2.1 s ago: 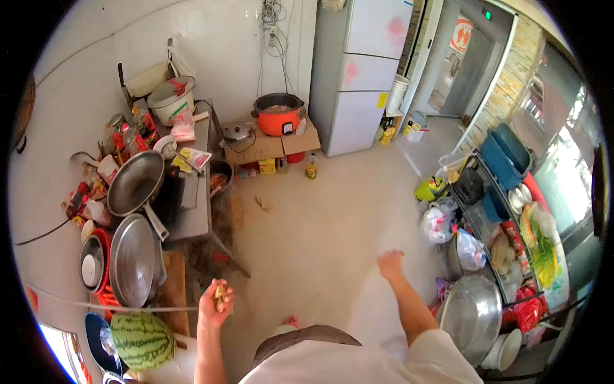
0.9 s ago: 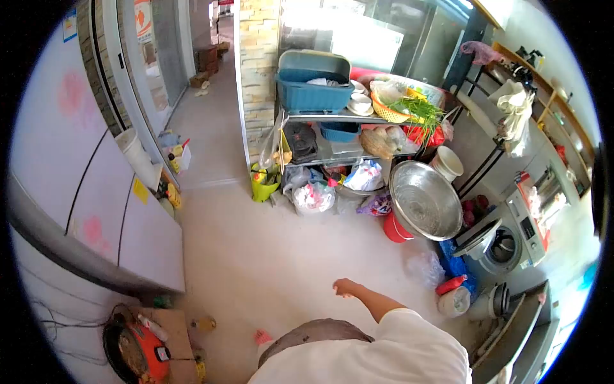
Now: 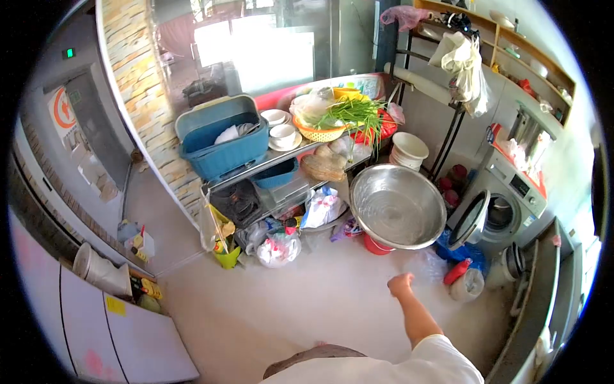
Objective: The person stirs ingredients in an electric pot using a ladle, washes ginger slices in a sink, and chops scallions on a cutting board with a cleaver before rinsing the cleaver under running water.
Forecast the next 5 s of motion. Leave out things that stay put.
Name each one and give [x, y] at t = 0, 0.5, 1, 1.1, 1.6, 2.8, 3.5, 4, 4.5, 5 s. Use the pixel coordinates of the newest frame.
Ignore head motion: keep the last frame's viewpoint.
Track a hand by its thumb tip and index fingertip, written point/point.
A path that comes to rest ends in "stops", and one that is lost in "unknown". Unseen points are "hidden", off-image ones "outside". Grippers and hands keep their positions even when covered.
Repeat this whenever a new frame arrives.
bunch of scallions: [351, 114] [351, 114] [351, 114] [351, 114] [351, 114] [336, 108] [334, 104] [333, 106] [351, 78] [392, 114]
left hand: [221, 375]/[223, 379] [269, 230]/[266, 231] [328, 105]/[331, 102] [322, 112]/[324, 111] [310, 113]/[309, 108] [303, 114]/[302, 108] [321, 90]/[320, 91] [325, 99]/[324, 100] [349, 77]/[346, 75] [390, 96]/[394, 106]
right hand: [380, 285]/[381, 278] [353, 168]/[349, 164] [352, 116]/[348, 113] [348, 106]/[345, 103] [318, 112]/[318, 113] [329, 95]/[329, 96] [323, 99]/[319, 99] [321, 95]/[321, 98] [355, 60]/[351, 62] [399, 94]/[398, 96]

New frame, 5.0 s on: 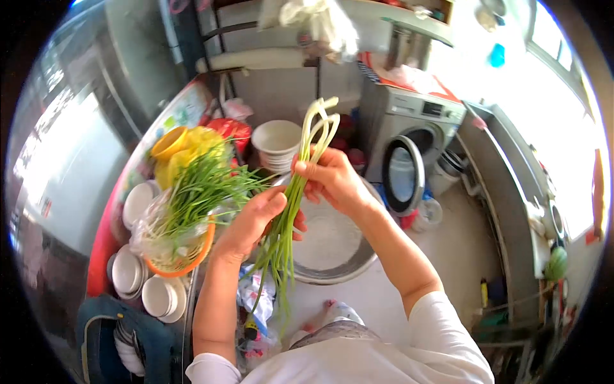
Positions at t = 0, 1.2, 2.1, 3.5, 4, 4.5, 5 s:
bunch of scallions: [293, 197] [473, 187] [523, 171] [537, 230] stops
steel cleaver: hidden [539, 204] [539, 204] [539, 204] [539, 204] [548, 216] [558, 215]
pale dishcloth: hidden [558, 216] [543, 218] hidden hidden [560, 228] hidden
left hand: [289, 193]/[303, 199] [496, 190]/[494, 188] [536, 179]/[536, 176] [548, 219]/[547, 221] [556, 206]/[555, 205] [554, 204]/[553, 206] [550, 200]/[548, 201]
right hand: [299, 164]/[295, 166] [540, 243]/[539, 242] [545, 223]/[546, 219] [540, 248]/[539, 249] [545, 227]/[544, 227] [541, 201]/[539, 204] [552, 209]/[556, 217]

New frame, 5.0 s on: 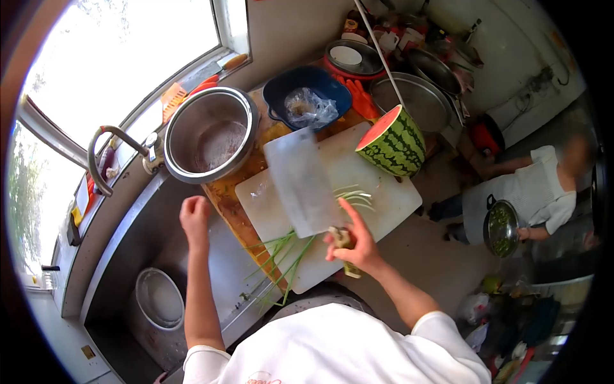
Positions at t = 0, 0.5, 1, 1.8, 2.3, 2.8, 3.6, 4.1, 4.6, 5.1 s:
bunch of scallions: [293, 240] [321, 208] [306, 222] stops
small bunch of scallions: hidden hidden hidden outside outside [506, 383] hidden outside outside [330, 350]
steel cleaver: [305, 187] [379, 221] [419, 325] [475, 375] outside outside [496, 383] outside [456, 360] [450, 278]
left hand: [209, 197]/[209, 198] [304, 218]/[300, 201] [453, 293]/[453, 291] [518, 329]/[518, 328] [519, 372]/[519, 372] [511, 377]/[510, 378] unknown
right hand: [334, 248]/[334, 205] [387, 260]/[389, 267] [418, 342]/[416, 343] [469, 374]/[469, 374] outside [476, 383]/outside [501, 371]/outside [491, 378]/outside [464, 355]/[458, 347] [456, 294]/[456, 269]

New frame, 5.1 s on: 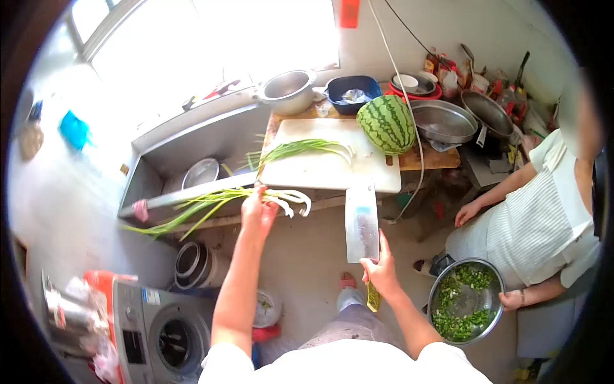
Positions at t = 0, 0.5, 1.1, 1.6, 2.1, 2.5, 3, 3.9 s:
bunch of scallions: [299, 148] [299, 148] [304, 145] [281, 154] [324, 155] [315, 141] [312, 138] [301, 141]
small bunch of scallions: [235, 196] [313, 151] hidden hidden hidden hidden hidden hidden
steel cleaver: [362, 226] [374, 166] [308, 133] [309, 135] [333, 124] [333, 145] [346, 123] [298, 131]
left hand: [260, 187]/[264, 187] [329, 142]/[328, 149] [297, 148]/[297, 142] [293, 146]/[290, 146] [320, 143]/[323, 145] [334, 131]/[327, 135] [326, 146]/[330, 133] [296, 148]/[297, 136]
right hand: [364, 261]/[380, 230] [379, 194]/[383, 180] [316, 148]/[319, 139] [320, 150]/[322, 141] [351, 136]/[349, 132] [336, 158]/[340, 156] [351, 146]/[350, 142] [302, 147]/[306, 138]

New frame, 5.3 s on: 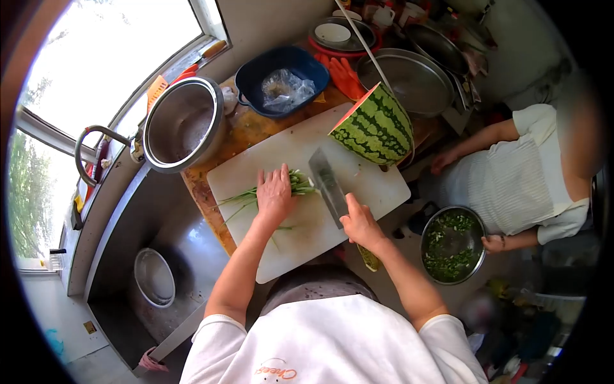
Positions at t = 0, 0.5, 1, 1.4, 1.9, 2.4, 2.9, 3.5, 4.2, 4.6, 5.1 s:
bunch of scallions: [273, 190] [273, 197] [267, 199] [264, 200] [263, 199] [262, 199] [262, 199] [262, 203] stops
steel cleaver: [329, 188] [338, 196] [311, 183] [303, 188] [294, 176] [293, 175] [290, 172] [288, 178] [285, 182] stops
left hand: [297, 201]/[284, 166] [297, 206]/[285, 173] [290, 198]/[279, 178] [293, 202]/[282, 178] [289, 201]/[273, 179] [282, 191]/[277, 182] [283, 192]/[279, 185] [284, 192]/[280, 184] [277, 198]/[272, 192] stops
right hand: [347, 217]/[349, 207] [341, 225]/[345, 212] [332, 213]/[331, 203] [327, 215]/[326, 207] [322, 205]/[320, 195] [321, 202]/[317, 191] [319, 197]/[314, 187] [315, 204]/[311, 191] [315, 207]/[311, 196] [313, 207]/[308, 193] [311, 208]/[305, 194]

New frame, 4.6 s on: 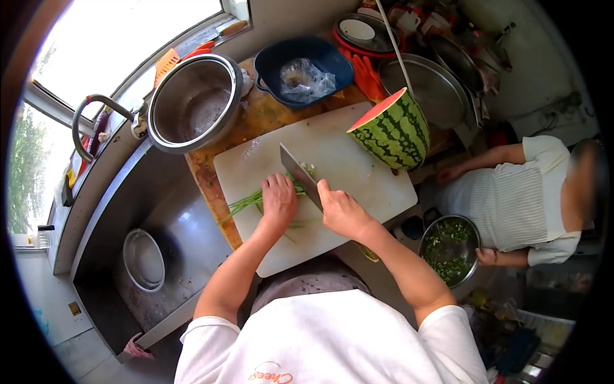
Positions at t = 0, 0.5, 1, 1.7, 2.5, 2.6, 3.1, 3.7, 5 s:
bunch of scallions: [267, 196] [267, 196] [264, 197] [263, 199] [263, 198] [261, 200] [261, 201] [261, 201] [253, 209]
steel cleaver: [301, 177] [300, 177] [300, 173] [292, 178] [297, 182] [291, 180] [292, 181] [287, 179] [283, 187]
left hand: [288, 190]/[284, 184] [288, 190]/[284, 184] [282, 198]/[277, 187] [283, 195]/[279, 189] [282, 194]/[278, 189] [282, 194]/[278, 189] [281, 194]/[278, 190] [281, 194]/[278, 189] [273, 200]/[270, 195]
right hand: [329, 204]/[325, 191] [326, 206]/[322, 191] [326, 202]/[323, 187] [319, 211]/[316, 199] [323, 211]/[320, 194] [318, 211]/[315, 195] [318, 211]/[317, 199] [314, 210]/[311, 194] [312, 213]/[310, 201]

